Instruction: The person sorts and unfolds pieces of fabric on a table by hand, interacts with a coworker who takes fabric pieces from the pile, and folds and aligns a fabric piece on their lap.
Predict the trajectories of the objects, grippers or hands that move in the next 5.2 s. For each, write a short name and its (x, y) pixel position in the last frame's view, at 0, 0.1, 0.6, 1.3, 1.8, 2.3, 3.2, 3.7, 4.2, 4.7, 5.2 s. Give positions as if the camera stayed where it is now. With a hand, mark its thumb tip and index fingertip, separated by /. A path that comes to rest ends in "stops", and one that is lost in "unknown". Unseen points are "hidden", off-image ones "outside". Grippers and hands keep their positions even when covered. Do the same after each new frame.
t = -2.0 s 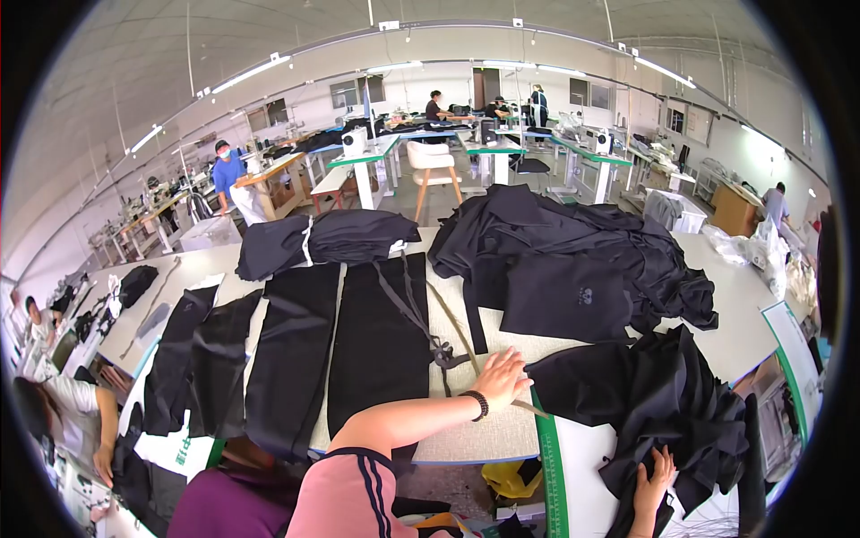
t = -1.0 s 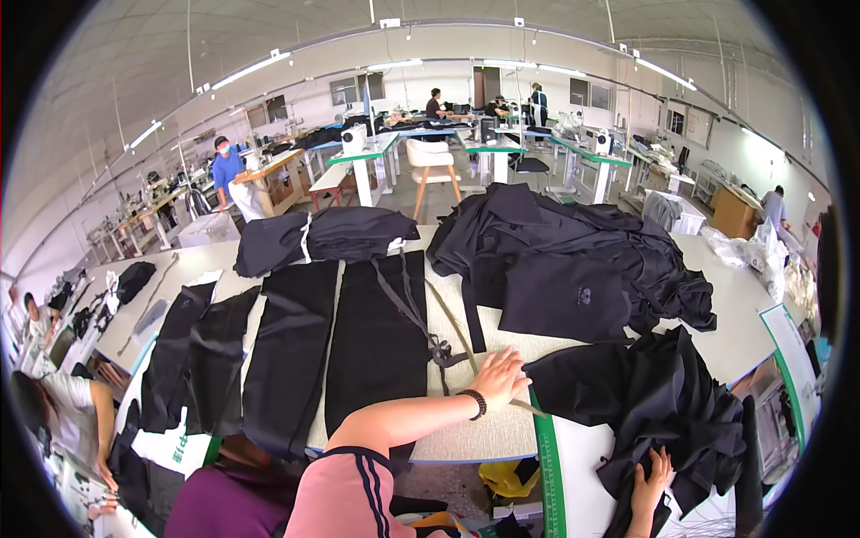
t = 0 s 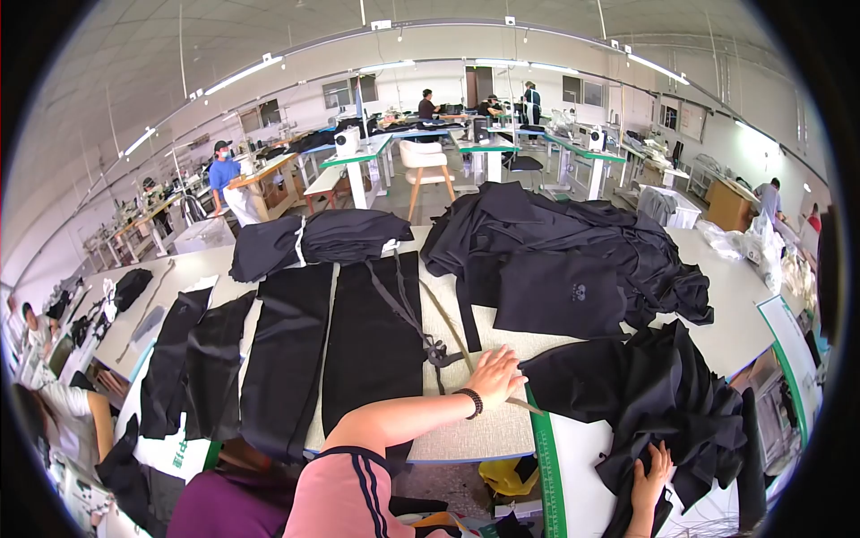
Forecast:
black fabric piece with printed logo: (560, 295) (560, 295) (560, 295) (561, 295) (574, 290) (558, 270) (542, 268) (532, 278) (538, 278) (548, 273) (542, 267)
left hand: (523, 377)/(514, 358) (523, 377)/(514, 358) (523, 378)/(514, 358) (514, 276)/(505, 284) (544, 256)/(534, 264) (563, 213)/(554, 219) (540, 177)/(541, 187) (539, 196)/(539, 209) (545, 196)/(546, 211) (564, 198)/(560, 216) (551, 194)/(549, 213)

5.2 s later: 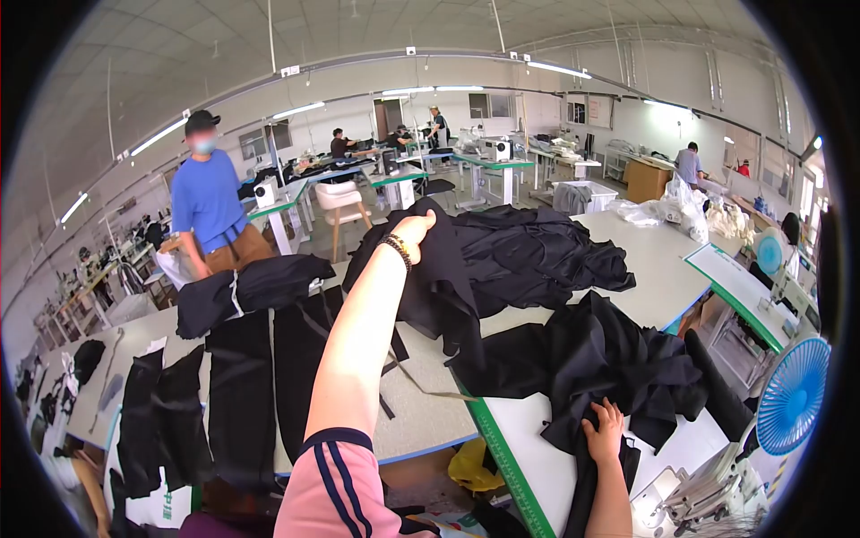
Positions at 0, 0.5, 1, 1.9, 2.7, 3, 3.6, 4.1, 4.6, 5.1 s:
black fabric piece with printed logo: (442, 273) (445, 275) (447, 277) (457, 301) (457, 307) (453, 312) (454, 315) (455, 314) (458, 306) (458, 302)
left hand: (436, 210)/(439, 226) (441, 214)/(448, 230) (445, 218)/(451, 233) (415, 268)/(418, 279) (419, 303)/(414, 303) (413, 314)/(406, 313) (413, 322)/(406, 314) (414, 323)/(407, 312) (418, 293)/(414, 282) (422, 273)/(419, 273)

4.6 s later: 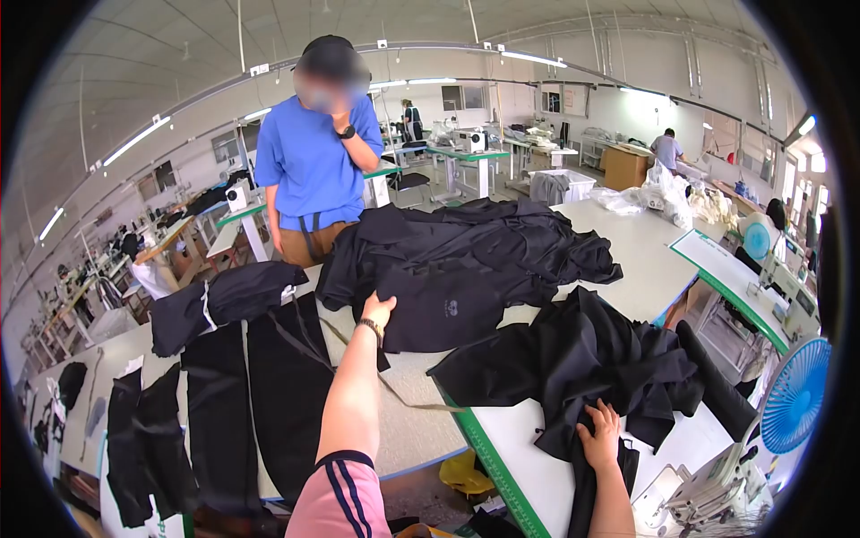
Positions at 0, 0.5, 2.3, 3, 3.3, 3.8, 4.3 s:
left hand: (395, 298)/(390, 286) (397, 277)/(395, 276) (401, 297)/(398, 293) (397, 328)/(389, 319) (396, 330)/(389, 320) (396, 328)/(389, 321) (426, 302)/(410, 275)

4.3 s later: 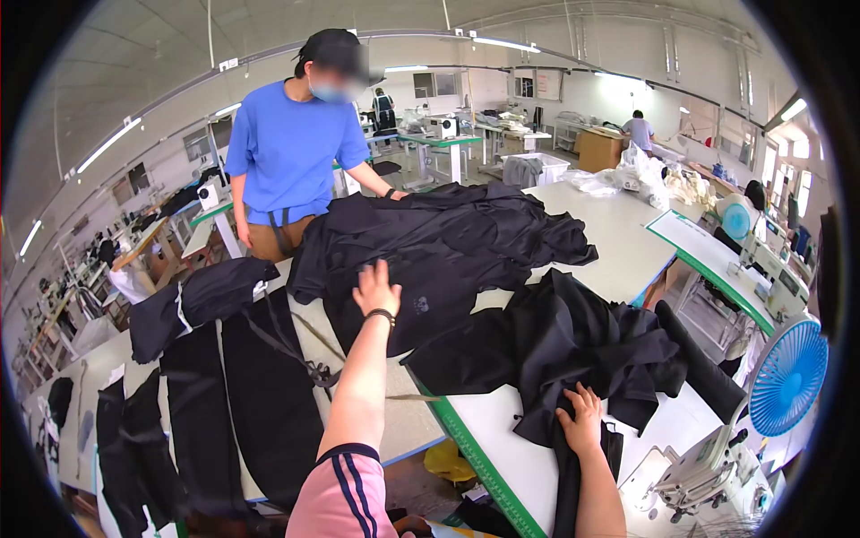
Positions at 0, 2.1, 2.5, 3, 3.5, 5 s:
left hand: (395, 291)/(378, 264) (369, 335)/(368, 320) (378, 351)/(384, 353) (384, 353)/(387, 354) stops

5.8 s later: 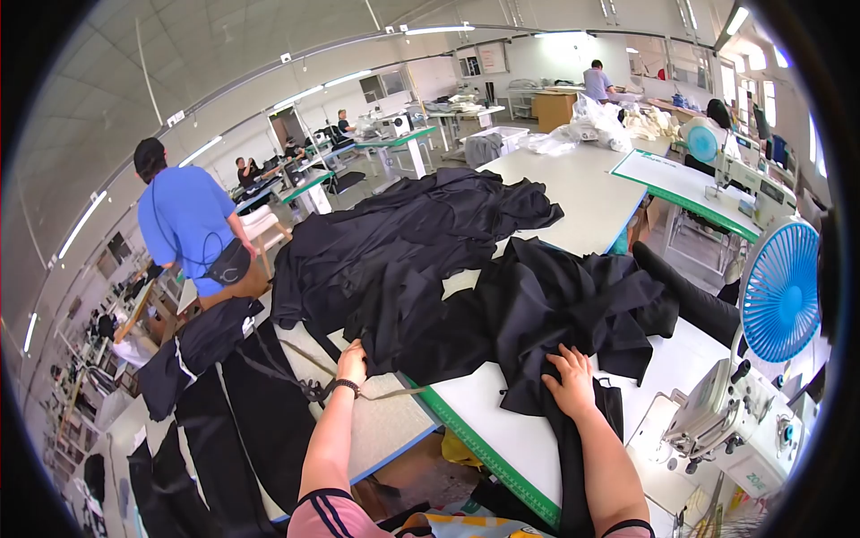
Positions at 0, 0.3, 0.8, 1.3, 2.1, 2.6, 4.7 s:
black fabric piece with printed logo: (395, 317) (395, 318) (395, 316) (395, 316) (397, 315) (398, 314) (381, 304)
left hand: (364, 357)/(371, 351) (364, 358)/(374, 350) (364, 358)/(373, 350) (363, 358)/(373, 349) (357, 354)/(363, 336) (371, 351)/(366, 338) (381, 236)/(365, 229)

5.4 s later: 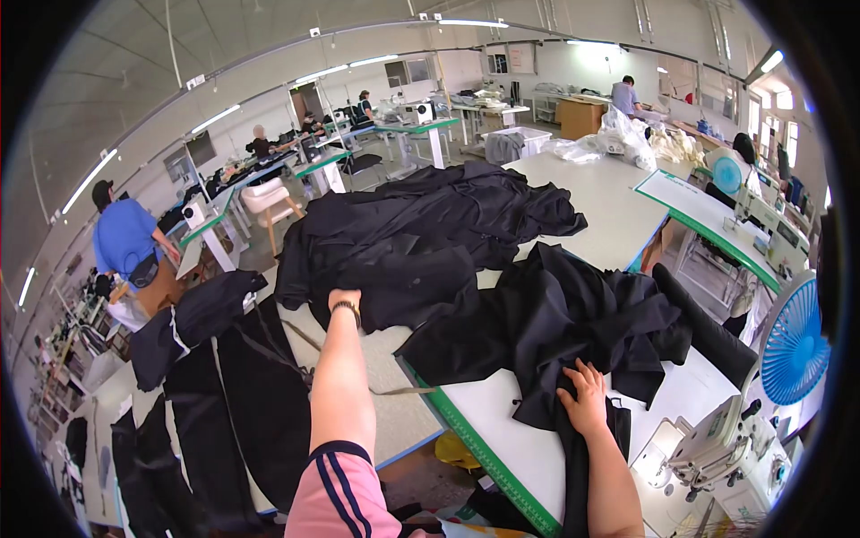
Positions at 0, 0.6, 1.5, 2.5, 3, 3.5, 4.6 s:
plain black fabric panel: (576, 392) (576, 392) (581, 493) (518, 532) (525, 517) (549, 424) (553, 409)
left hand: (357, 284)/(345, 290) (460, 339)/(461, 321) (561, 383)/(562, 365) (575, 480)/(577, 471) (539, 440)/(539, 426) (472, 364)/(475, 349) (361, 309)/(354, 303)
right hand: (559, 393)/(568, 369) (562, 397)/(571, 378) outside/(595, 537) (603, 507)/(607, 501) (619, 470)/(627, 471) (618, 381)/(623, 373) (587, 412)/(595, 401)

